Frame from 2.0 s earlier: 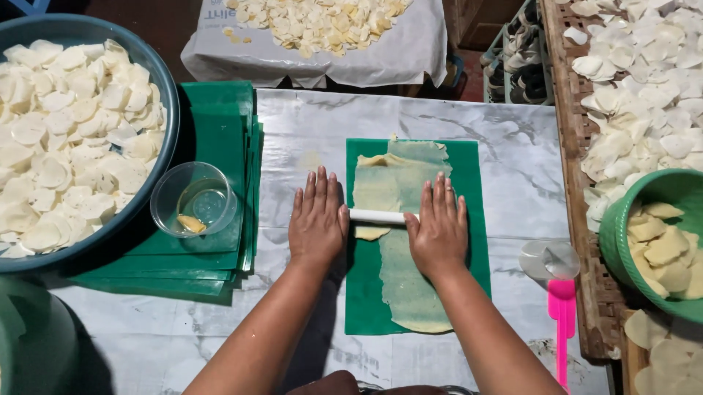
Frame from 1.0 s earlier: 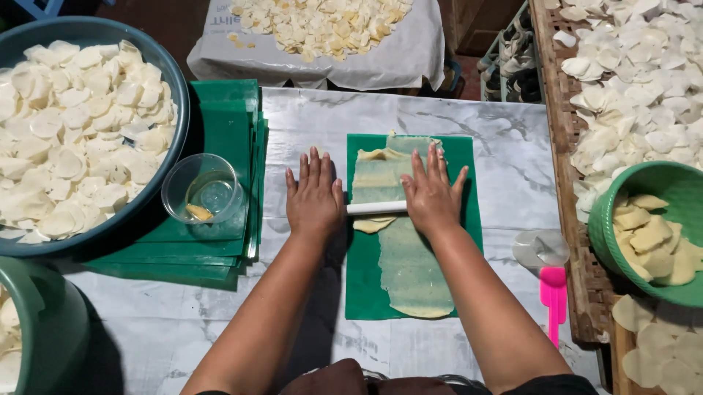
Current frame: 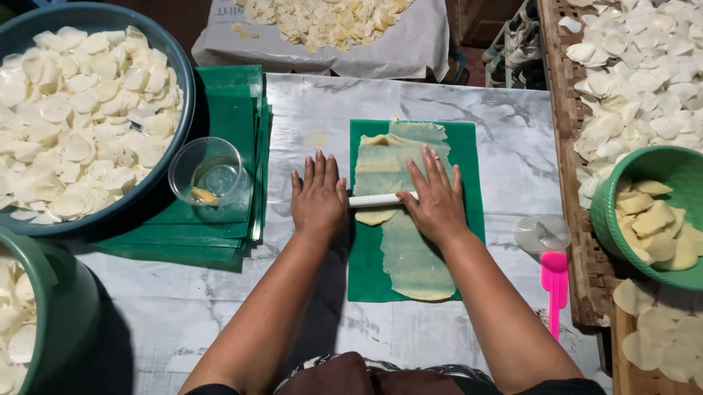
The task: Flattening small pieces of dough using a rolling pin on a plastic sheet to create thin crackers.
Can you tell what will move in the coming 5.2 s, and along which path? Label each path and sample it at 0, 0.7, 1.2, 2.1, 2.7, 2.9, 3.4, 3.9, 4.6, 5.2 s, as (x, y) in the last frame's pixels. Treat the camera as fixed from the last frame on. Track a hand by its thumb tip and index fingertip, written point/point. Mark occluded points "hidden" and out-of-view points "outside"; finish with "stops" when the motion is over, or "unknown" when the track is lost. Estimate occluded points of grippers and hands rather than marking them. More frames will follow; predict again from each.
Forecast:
white rolling pin: (380, 200) (382, 214) (381, 209) (395, 237) (394, 229) (386, 207) (401, 239) (397, 253) (403, 256) (406, 255)
left hand: (345, 180)/(331, 157) (342, 189)/(329, 163) (342, 186)/(328, 162) (344, 220)/(337, 210) (348, 208)/(340, 186) (344, 165)/(333, 137) (364, 238)/(357, 207) (352, 270)/(356, 243) (361, 272)/(359, 253) (363, 271)/(361, 254)
right hand: (396, 193)/(408, 161) (392, 214)/(407, 178) (391, 203)/(411, 170) (394, 266)/(417, 224) (390, 249)/(415, 207) (388, 196)/(411, 165) (407, 253)/(420, 220) (560, 232)/(559, 231) (623, 203)/(624, 187) (647, 219)/(669, 226)

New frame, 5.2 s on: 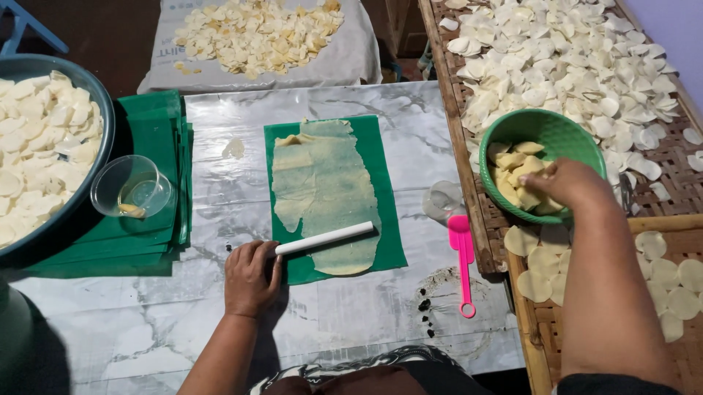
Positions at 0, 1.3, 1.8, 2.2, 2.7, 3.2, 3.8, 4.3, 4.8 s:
white rolling pin: (319, 239) (319, 240) (321, 238) (310, 246) (316, 253) (320, 200) (317, 204) (310, 203) (307, 202)
elongated yellow dough piece: (534, 173) (557, 160) (459, 154) (297, 192) (291, 220) (296, 220) stops
left hand: (278, 258)/(275, 243) (279, 258)/(275, 243) (282, 256)/(276, 241) (286, 262)/(279, 245) (273, 268)/(274, 255) (282, 203)/(283, 189) (271, 190)/(266, 169) (268, 195)/(257, 169) (266, 184)/(256, 157)
right hand: (520, 178)/(544, 182) (578, 155)/(577, 151) (472, 152)/(481, 134) (303, 202)/(302, 190) (303, 251)/(309, 238) (322, 211)/(324, 182) (327, 212)/(320, 198) (325, 213)/(325, 186) (313, 194)/(329, 167)

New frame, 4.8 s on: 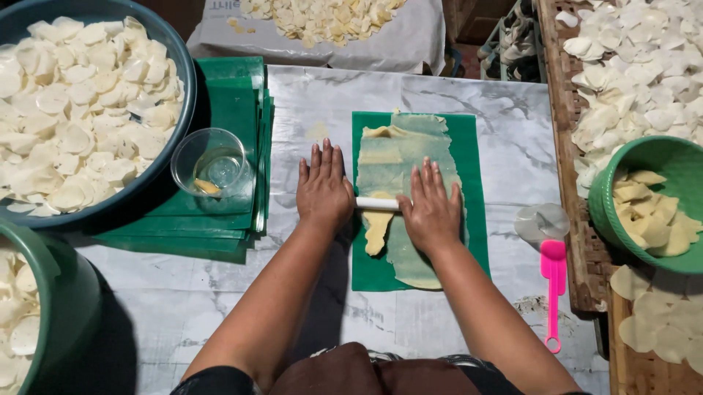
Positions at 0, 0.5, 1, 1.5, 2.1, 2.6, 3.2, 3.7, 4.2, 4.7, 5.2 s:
white rolling pin: (388, 204) (387, 200) (386, 220) (383, 222) (382, 216) (381, 222) (390, 246) (386, 231) (384, 228) (384, 231) (385, 243)
elongated yellow dough piece: (377, 224) (378, 228) (377, 228) (378, 226) (380, 227) (379, 230) (381, 232) (381, 231) (378, 236) stops
left hand: (346, 180)/(336, 148) (350, 167)/(338, 138) (350, 213)/(336, 185) (347, 200)/(337, 170) (349, 198)/(339, 168) (349, 212)/(335, 180) (350, 239)/(342, 209) (348, 202)/(338, 168) (347, 193)/(335, 161) (346, 199)/(333, 167) (350, 227)/(342, 194)
right hand: (397, 197)/(415, 169) (398, 181)/(415, 153) (400, 232)/(407, 199) (392, 220)/(408, 190) (398, 206)/(415, 175) (398, 216)/(413, 186) (412, 256)/(411, 229) (397, 208)/(414, 179) (399, 197)/(415, 167) (402, 199)/(410, 170) (402, 226)/(415, 194)

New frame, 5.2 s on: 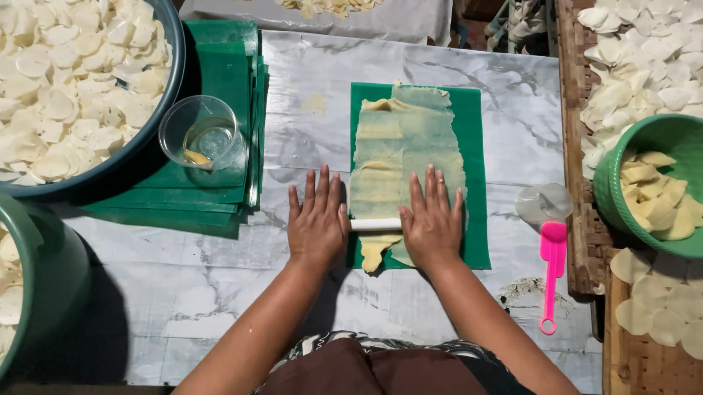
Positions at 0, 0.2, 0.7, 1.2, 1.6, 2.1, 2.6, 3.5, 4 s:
white rolling pin: (380, 224) (380, 193) (382, 202) (390, 242) (386, 220) (395, 245) (393, 250) (393, 249) (393, 242)
left hand: (345, 207)/(337, 174) (344, 146)/(331, 115) (344, 167)/(333, 136) (351, 255)/(346, 219) (354, 199)/(342, 170) (348, 225)/(334, 197) (344, 234)/(333, 203) (345, 216)/(331, 186) (347, 217)/(333, 187)
right hand: (398, 207)/(412, 175) (398, 149)/(417, 119) (398, 168)/(411, 134) (405, 252)/(420, 218) (399, 213)/(415, 179) (393, 257)/(394, 228) (386, 271)/(404, 230) (383, 261)/(399, 221) (383, 255)/(402, 213)

